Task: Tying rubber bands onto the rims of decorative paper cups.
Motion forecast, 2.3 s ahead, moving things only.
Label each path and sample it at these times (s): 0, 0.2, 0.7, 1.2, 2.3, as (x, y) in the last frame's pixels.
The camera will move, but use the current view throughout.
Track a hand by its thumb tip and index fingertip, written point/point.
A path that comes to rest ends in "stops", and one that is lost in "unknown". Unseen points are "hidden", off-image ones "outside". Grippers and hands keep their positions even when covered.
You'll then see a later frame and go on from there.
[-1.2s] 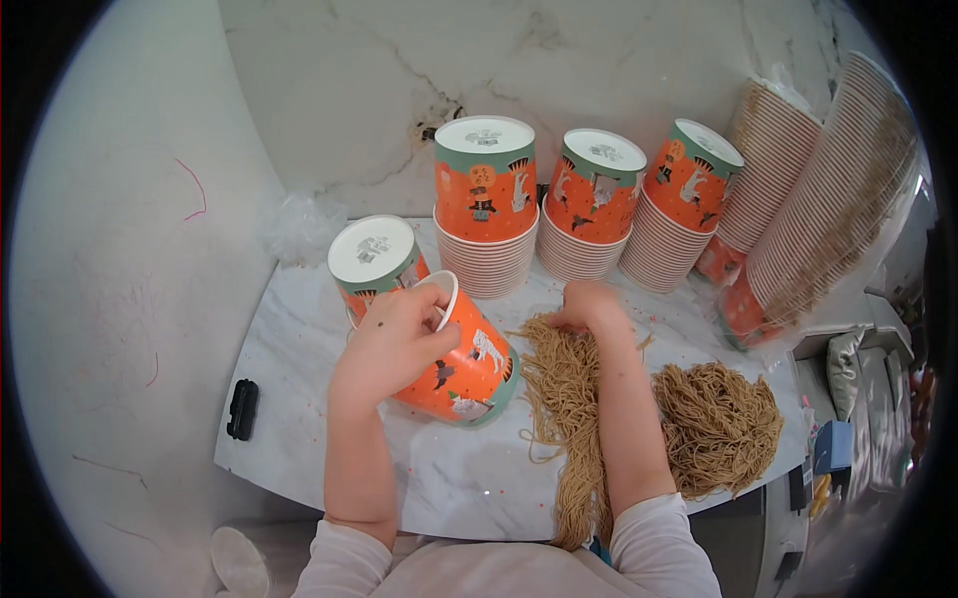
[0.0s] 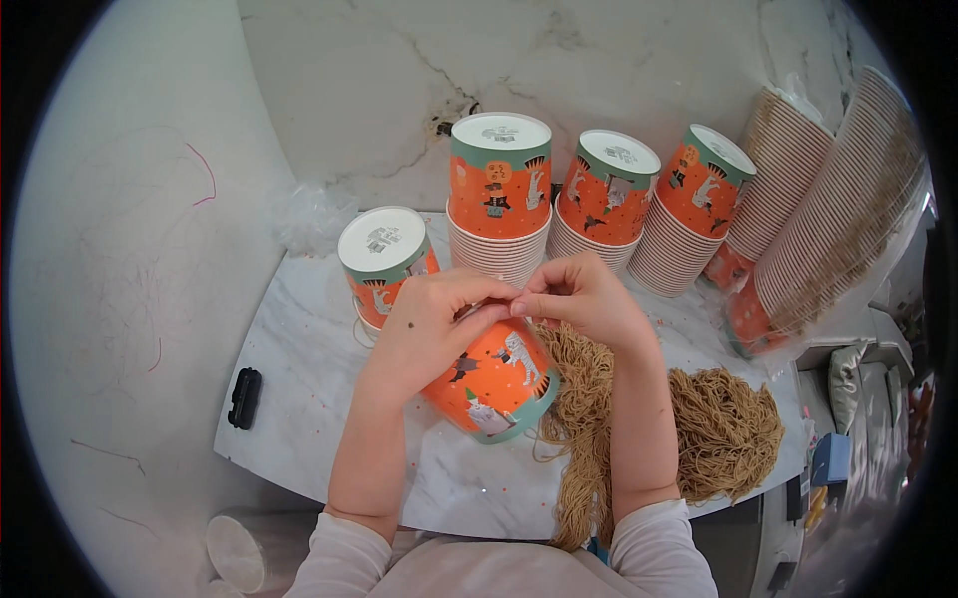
orange decorative paper cup: (489, 371) (485, 377) (454, 342) (390, 314) (478, 371)
tan rubber band strand: hidden hidden (492, 306) (461, 293) hidden
left hand: (500, 311)/(511, 291) (498, 311)/(505, 293) (435, 274)/(435, 264) (317, 239)/(319, 238) (463, 291)/(460, 282)
right hand: (513, 306)/(520, 311) (509, 308)/(518, 315) (508, 322)/(508, 316) (512, 362)/(512, 350) (481, 310)/(488, 271)

